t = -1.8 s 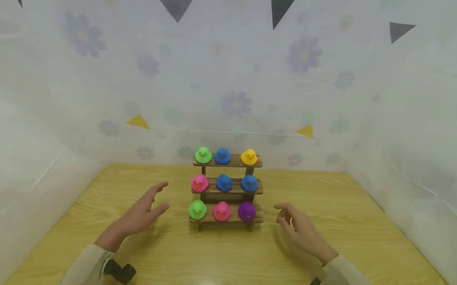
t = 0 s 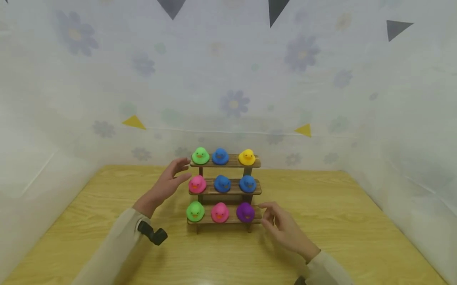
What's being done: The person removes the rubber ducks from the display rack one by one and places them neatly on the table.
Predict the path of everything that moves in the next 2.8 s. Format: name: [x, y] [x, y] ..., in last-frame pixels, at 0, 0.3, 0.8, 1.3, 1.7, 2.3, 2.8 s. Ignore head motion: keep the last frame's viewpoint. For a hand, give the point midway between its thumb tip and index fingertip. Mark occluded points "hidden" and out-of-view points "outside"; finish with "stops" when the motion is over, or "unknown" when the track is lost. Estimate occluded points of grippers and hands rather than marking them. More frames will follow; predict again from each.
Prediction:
left hand: [192, 167] [193, 166] [198, 160] [203, 155] stops
right hand: [262, 214] [260, 213] [255, 213] [251, 212] [249, 212] [247, 213] [251, 208]

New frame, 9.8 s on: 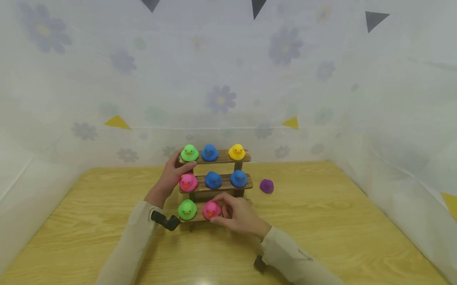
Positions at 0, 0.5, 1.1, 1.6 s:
pink rubber duck: [211, 210] [212, 209] [216, 207] [223, 204]
right hand: [213, 212] [213, 211] [218, 207] [226, 205]

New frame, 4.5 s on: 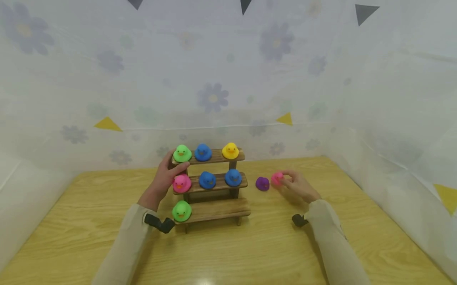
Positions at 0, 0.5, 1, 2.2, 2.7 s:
right hand: [280, 177] [277, 179] [280, 178] [264, 165] [247, 175]

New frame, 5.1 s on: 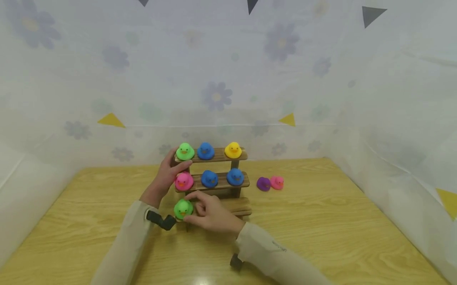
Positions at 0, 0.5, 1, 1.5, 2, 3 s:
green rubber duck: [184, 210] [183, 211] [184, 209] [187, 208] [198, 207] [226, 201]
right hand: [186, 210] [184, 212] [186, 210] [189, 207] [200, 207] [230, 202]

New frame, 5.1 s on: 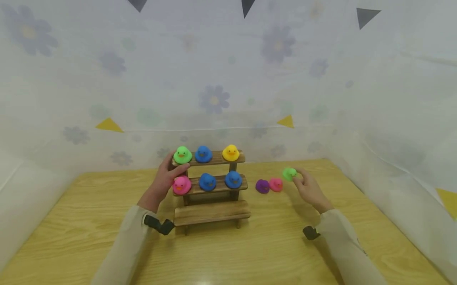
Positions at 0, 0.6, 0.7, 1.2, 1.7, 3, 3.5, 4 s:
green rubber duck: [289, 174] [290, 181] [290, 181] [290, 185] [290, 186] hidden [290, 186] [290, 186]
right hand: [294, 173] [294, 179] [294, 179] [293, 183] [294, 184] [277, 175] [262, 180] [254, 181]

